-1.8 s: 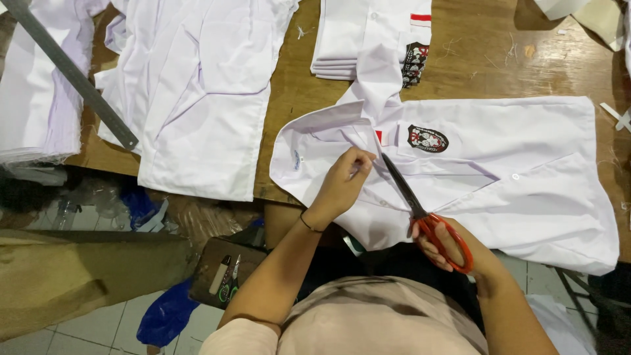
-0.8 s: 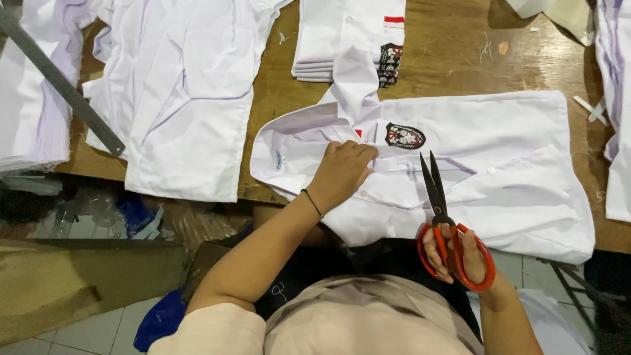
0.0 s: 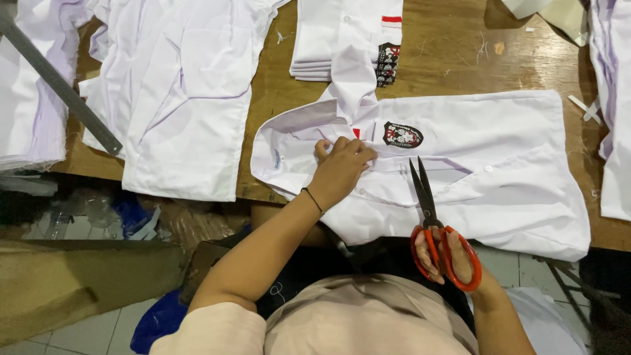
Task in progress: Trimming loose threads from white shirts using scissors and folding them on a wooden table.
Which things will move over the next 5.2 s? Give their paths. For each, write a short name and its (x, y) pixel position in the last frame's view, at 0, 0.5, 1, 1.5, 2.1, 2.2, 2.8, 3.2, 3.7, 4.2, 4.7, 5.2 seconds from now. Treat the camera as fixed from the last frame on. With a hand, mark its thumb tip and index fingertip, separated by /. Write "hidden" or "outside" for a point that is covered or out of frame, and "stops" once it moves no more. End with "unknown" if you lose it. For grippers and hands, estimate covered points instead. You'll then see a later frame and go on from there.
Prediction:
red-handled scissors: (432, 223) (427, 223) (425, 220) (421, 230) (410, 218) (416, 217) (435, 217) (434, 217) (438, 201) (423, 174) (417, 170) (410, 166)
white shirt with pocket badge: (420, 169) (419, 168) (417, 168) (417, 167) (416, 165) (416, 165) (418, 167) (417, 167) (416, 165) (410, 168) stops
left hand: (364, 165)/(375, 160) (363, 166)/(368, 161) (363, 165)/(364, 168) (363, 159)/(367, 161) (357, 150)/(359, 150) (351, 145)/(358, 143) (363, 165)/(361, 158) (362, 174)/(365, 163) (362, 180)/(363, 170) (352, 190)/(358, 180) stops
right hand: (456, 232)/(416, 248) (452, 233)/(413, 249) (448, 229)/(409, 245) (441, 242)/(409, 252) (395, 251)/(417, 222) (399, 249)/(423, 221) (421, 243)/(435, 230) (420, 243)/(434, 234) (436, 227)/(457, 207) (433, 179)/(448, 167) (436, 169)/(442, 159) (426, 161)/(433, 157)

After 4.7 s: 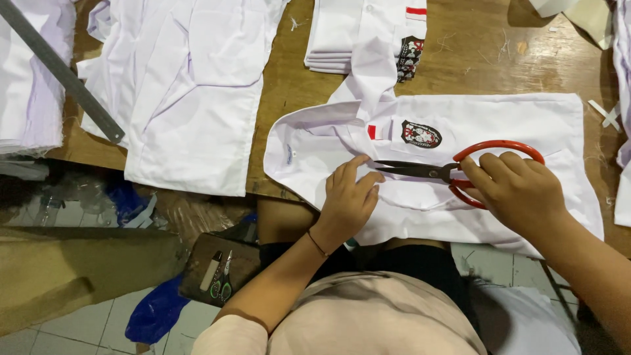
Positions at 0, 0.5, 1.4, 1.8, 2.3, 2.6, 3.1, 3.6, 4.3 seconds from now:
red-handled scissors: (444, 173) (439, 169) (437, 164) (435, 165) (456, 154) (477, 158) (467, 134) (497, 156) (482, 179)
white shirt with pocket badge: (435, 170) (434, 169) (433, 170) (432, 169) (434, 168) (442, 170) stops
left hand: (373, 192)/(381, 181) (373, 191)/(383, 181) (374, 189)/(384, 178) (375, 190)/(381, 176) (376, 188)/(380, 182) (392, 181)/(403, 157) (416, 157)/(408, 141) (413, 165)/(416, 152) (418, 172)/(417, 154)
right hand: (463, 173)/(472, 163) (457, 164)/(463, 161) (450, 162)/(464, 155) (450, 165)/(461, 153) (458, 176)/(484, 153) (462, 173)/(479, 172) (462, 164)/(474, 154) (487, 182)/(512, 180) (494, 185)/(511, 180)

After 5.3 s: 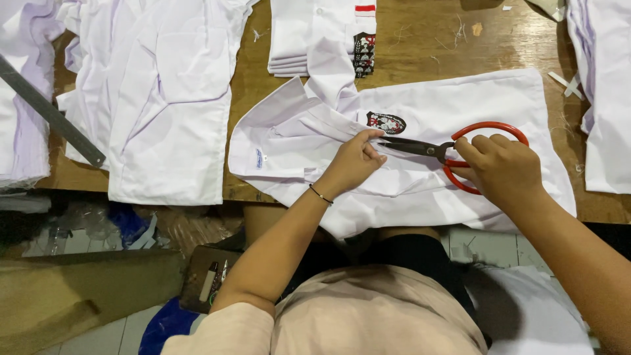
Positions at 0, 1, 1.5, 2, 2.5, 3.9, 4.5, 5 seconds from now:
red-handled scissors: (441, 152) (482, 160) (487, 197) (473, 213) (467, 221) (483, 211) (463, 133) (512, 122)
left hand: (385, 158)/(384, 137) (371, 153)/(377, 143) (395, 161)/(391, 148) (395, 166)/(394, 156) (399, 158)/(393, 158) (439, 144)/(438, 145) (431, 140)/(424, 141) (411, 124)/(409, 126)
right hand: (451, 155)/(464, 147) (476, 182)/(491, 162) (486, 219)/(489, 203) (464, 231)/(474, 217) (456, 239)/(465, 223) (469, 228)/(493, 221) (441, 164)/(469, 144) (516, 141)/(526, 132)

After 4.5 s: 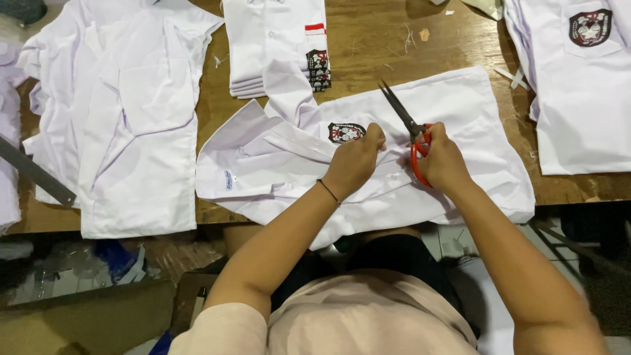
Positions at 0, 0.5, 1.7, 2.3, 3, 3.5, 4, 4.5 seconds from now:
red-handled scissors: (416, 132) (462, 117) (438, 177) (437, 177) (467, 187) (469, 195) (452, 204) (445, 192)
left hand: (384, 142)/(378, 144) (367, 129)/(365, 131) (372, 139)/(377, 141) (370, 145)/(376, 141) (373, 144)/(387, 132) (399, 149)/(395, 152) (406, 147)/(405, 146) (408, 143)/(409, 139)
right hand: (401, 163)/(424, 142) (468, 134)/(476, 125) (430, 197)/(458, 178) (429, 197)/(457, 181) (456, 204)/(470, 198) (454, 209)/(468, 207) (450, 225)/(462, 211) (437, 211)/(456, 202)

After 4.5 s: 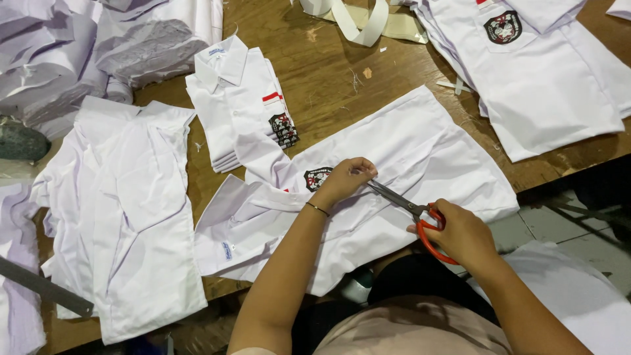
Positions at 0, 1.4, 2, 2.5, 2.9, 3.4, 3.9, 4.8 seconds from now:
red-handled scissors: (418, 212) (452, 196) (448, 197) (447, 195) (448, 197) (444, 194) (455, 189) (395, 123)
left hand: (376, 174)/(376, 170) (383, 160)/(382, 164) (392, 157)/(391, 160) (390, 156)/(389, 157) (388, 154)/(387, 154) (389, 155)/(389, 155) (375, 150)/(375, 153) (321, 179)/(327, 174)
right hand: (416, 232)/(432, 218) (445, 212)/(469, 198) (444, 216)/(465, 197) (443, 212)/(465, 198) (446, 214)/(466, 195) (447, 212)/(462, 195) (453, 208)/(467, 193) (402, 136)/(403, 115)

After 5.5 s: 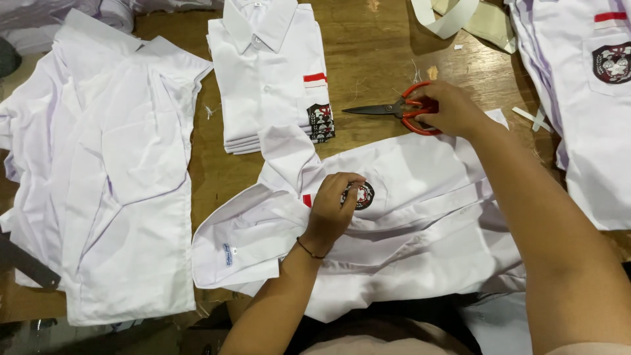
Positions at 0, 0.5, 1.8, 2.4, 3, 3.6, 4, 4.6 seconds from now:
left hand: (353, 186)/(363, 183) (338, 229)/(342, 211) (327, 234)/(333, 220) (230, 262)/(207, 219) (207, 261)/(218, 243) (201, 230)/(203, 243) (198, 236)/(203, 244) (202, 236)/(202, 250)
right hand: (418, 120)/(414, 99) (371, 196)/(371, 178) (371, 124)/(373, 110) (452, 214)/(465, 191) (491, 235)/(488, 221) (430, 204)/(429, 190) (331, 224)/(329, 205) (371, 217)/(373, 218)

